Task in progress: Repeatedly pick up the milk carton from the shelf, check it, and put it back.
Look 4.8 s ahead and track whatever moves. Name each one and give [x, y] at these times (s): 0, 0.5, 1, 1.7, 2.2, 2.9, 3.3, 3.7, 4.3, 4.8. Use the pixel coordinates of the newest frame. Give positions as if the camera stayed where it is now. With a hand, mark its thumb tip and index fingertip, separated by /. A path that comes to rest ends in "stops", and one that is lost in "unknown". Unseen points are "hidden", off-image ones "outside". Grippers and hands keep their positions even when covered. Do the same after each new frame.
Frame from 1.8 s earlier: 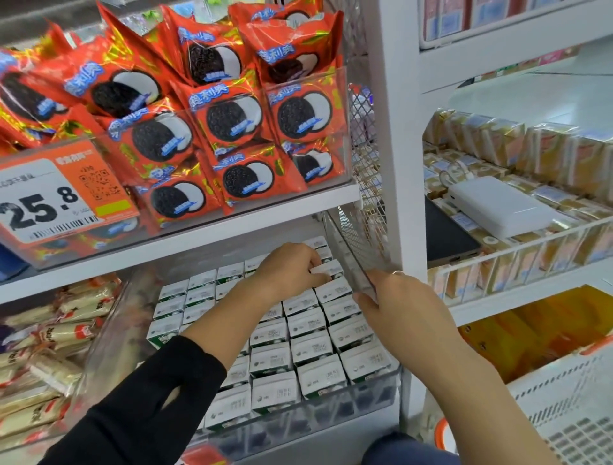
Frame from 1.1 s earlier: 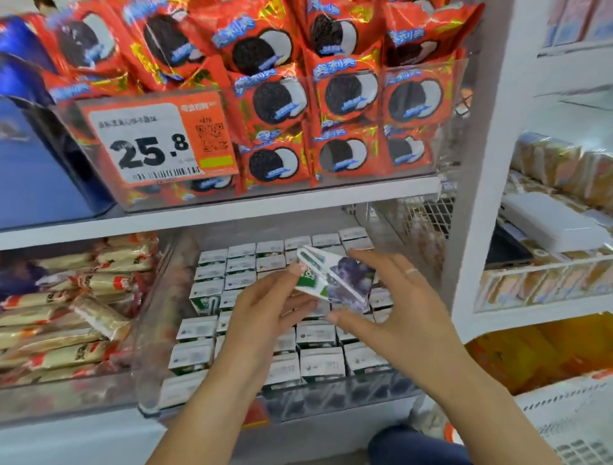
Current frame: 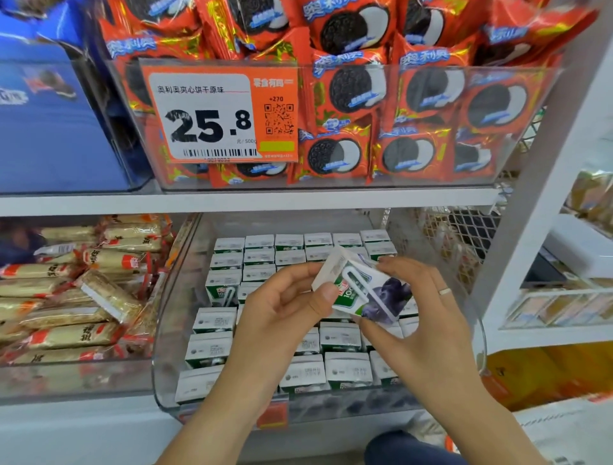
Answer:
grape drink carton: [364, 287] [356, 280] [358, 279] [351, 284] [348, 305] [372, 296] [359, 311] [367, 313] [380, 299] [346, 298]
left hand: [341, 289]/[338, 265] [309, 270]/[323, 265] [312, 271]/[328, 264] [361, 305]/[340, 262] [335, 295]/[332, 267] [363, 334]/[351, 287] [365, 356]/[369, 293] [361, 361]/[379, 337] [383, 349]/[377, 300] [347, 312]/[327, 259]
right hand: [360, 318]/[377, 265] [356, 313]/[383, 256] [351, 314]/[381, 261] [337, 326]/[361, 279] [349, 310]/[332, 293] [369, 299]/[390, 262] [349, 341]/[363, 260] [347, 339]/[381, 246] [385, 305]/[405, 238] [374, 329]/[367, 297]

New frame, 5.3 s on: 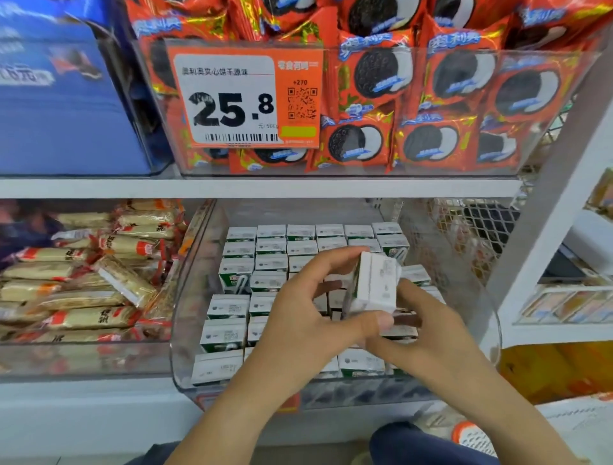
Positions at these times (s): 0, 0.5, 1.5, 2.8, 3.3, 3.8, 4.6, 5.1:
grape drink carton: [372, 286] [397, 267] [400, 252] [404, 256] stops
grape drink carton: [415, 274] [415, 274] [415, 274] [387, 275] [374, 284] [387, 290] [369, 286] [376, 284]
left hand: [394, 323]/[375, 249] [403, 268]/[396, 247] [415, 260]/[409, 236] [360, 251]/[363, 258] [357, 280]/[352, 259] [364, 284]/[364, 267] [343, 279]/[359, 269] [343, 269]/[364, 267]
right hand: [356, 332]/[362, 285] [414, 297]/[431, 256] [483, 294]/[466, 295] [381, 321]/[414, 245] [356, 315]/[379, 260] [376, 317]/[392, 263] [362, 316]/[399, 261] [365, 315]/[403, 259]

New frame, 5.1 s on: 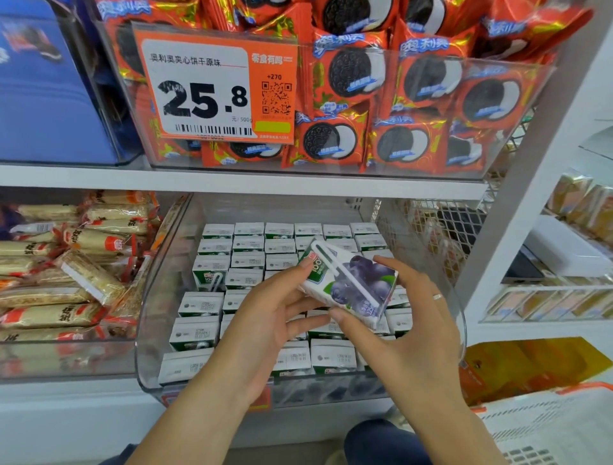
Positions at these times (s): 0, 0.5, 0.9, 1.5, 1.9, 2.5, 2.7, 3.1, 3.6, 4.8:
grape drink carton: [349, 282] [362, 290] [345, 294] [384, 278] [361, 278] [358, 273] [354, 274] [354, 289] [368, 295] [387, 271]
left hand: [316, 266]/[337, 265] [324, 280]/[339, 283] [316, 284]/[337, 270] [342, 286]/[349, 281] [342, 270]/[346, 279] [323, 266]/[339, 271] [335, 274]/[335, 281] [310, 252]/[335, 282] [349, 297]/[353, 263] [396, 277]/[392, 261]
right hand: [336, 312]/[374, 257] [336, 309]/[378, 259] [343, 320]/[357, 266] [382, 276]/[406, 253] [395, 264]/[381, 261] [360, 286]/[389, 244] [348, 306]/[368, 246] [345, 313]/[364, 269] [384, 283]/[358, 290] [443, 284]/[451, 306]

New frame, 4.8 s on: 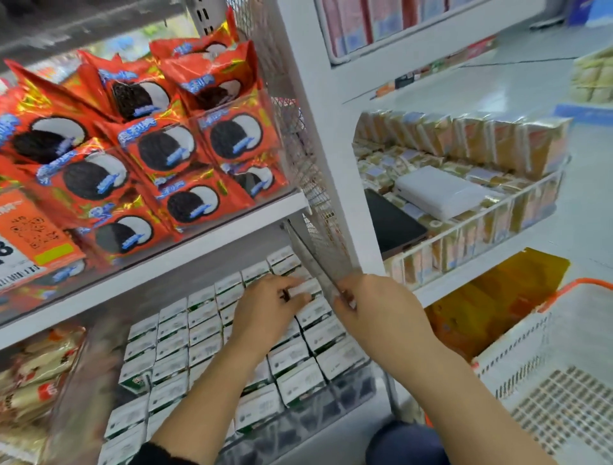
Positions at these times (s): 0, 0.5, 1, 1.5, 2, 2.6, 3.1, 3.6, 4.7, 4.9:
grape drink carton: [314, 311] [314, 309] [309, 304] [228, 328] [198, 356] [209, 356] [199, 354] [223, 355] [226, 347] [233, 344]
left hand: [311, 292]/[305, 277] [318, 313]/[310, 295] [318, 309]/[313, 291] [217, 313]/[229, 315] [200, 339]/[210, 332] [210, 348]/[200, 319] [187, 348]/[193, 313] [214, 342]/[214, 315] [213, 335]/[255, 329] [228, 341]/[259, 328]
right hand: [331, 287]/[345, 304] [332, 287]/[341, 300] [335, 288]/[337, 300] [267, 331]/[273, 287] [242, 376]/[232, 323] [264, 367]/[243, 322] [237, 370]/[229, 316] [254, 368]/[241, 315] [221, 360]/[246, 314] [218, 363]/[235, 313]

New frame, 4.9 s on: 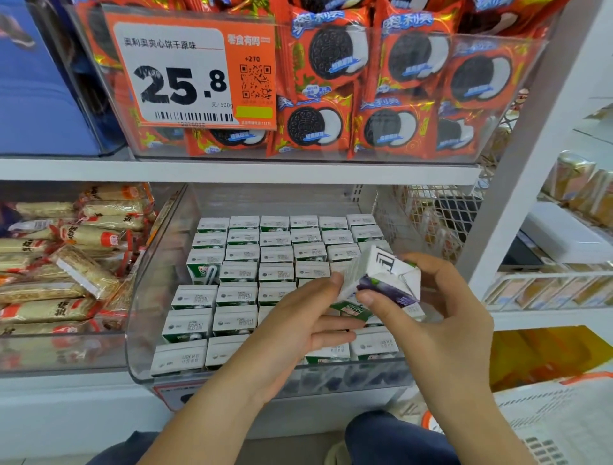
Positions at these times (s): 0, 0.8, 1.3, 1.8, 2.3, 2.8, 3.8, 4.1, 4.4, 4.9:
grape drink carton: [376, 282] [391, 284] [371, 275] [399, 276] [386, 242] [393, 270] [402, 284] stops
grape drink carton: [403, 311] [403, 311] [403, 311] [403, 311] [403, 311] [403, 311] [410, 300] [412, 263] [371, 272] [361, 276]
left hand: [345, 276]/[357, 278] [355, 299]/[357, 277] [338, 280]/[347, 273] [351, 315]/[387, 259] [379, 255]/[389, 226] [401, 283]/[399, 254] [416, 309]/[411, 283] [393, 231]/[372, 227] [343, 247]/[333, 246] [365, 297]/[338, 254]
right hand: [360, 292]/[393, 254] [412, 259]/[394, 266] [412, 262]/[384, 263] [441, 251]/[405, 269] [468, 269]/[462, 270] [439, 285]/[436, 279] [438, 287]/[434, 287] [475, 267]/[459, 251] [347, 310]/[373, 247] [360, 303]/[377, 254]

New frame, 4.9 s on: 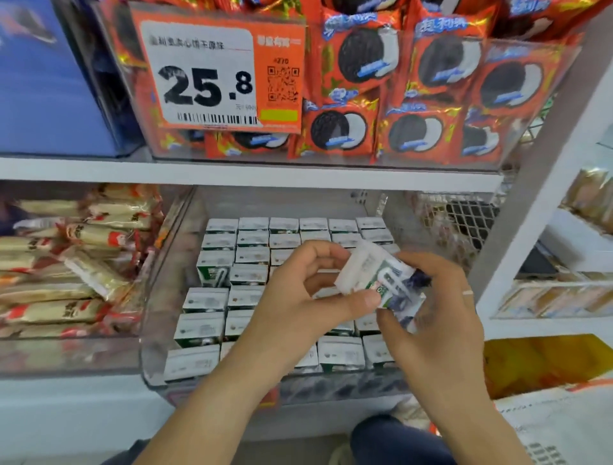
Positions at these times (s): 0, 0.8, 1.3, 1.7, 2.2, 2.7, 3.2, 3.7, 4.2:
grape drink carton: [382, 284] [376, 280] [383, 286] [394, 274] [389, 294] [382, 276] [372, 261] [390, 305] [419, 278]
left hand: [387, 306]/[357, 261] [340, 272]/[354, 257] [349, 276]/[366, 258] [384, 308]/[371, 245] [394, 340]/[389, 274] [411, 340]/[401, 285] [406, 306]/[392, 264] [363, 320]/[398, 262] [418, 284]/[405, 246]
right hand: [376, 310]/[399, 262] [368, 303]/[408, 245] [385, 305]/[408, 250] [399, 299]/[413, 239] [367, 335]/[400, 261] [413, 317]/[435, 244] [399, 312]/[392, 273] [395, 304]/[400, 276] [497, 280]/[490, 268]

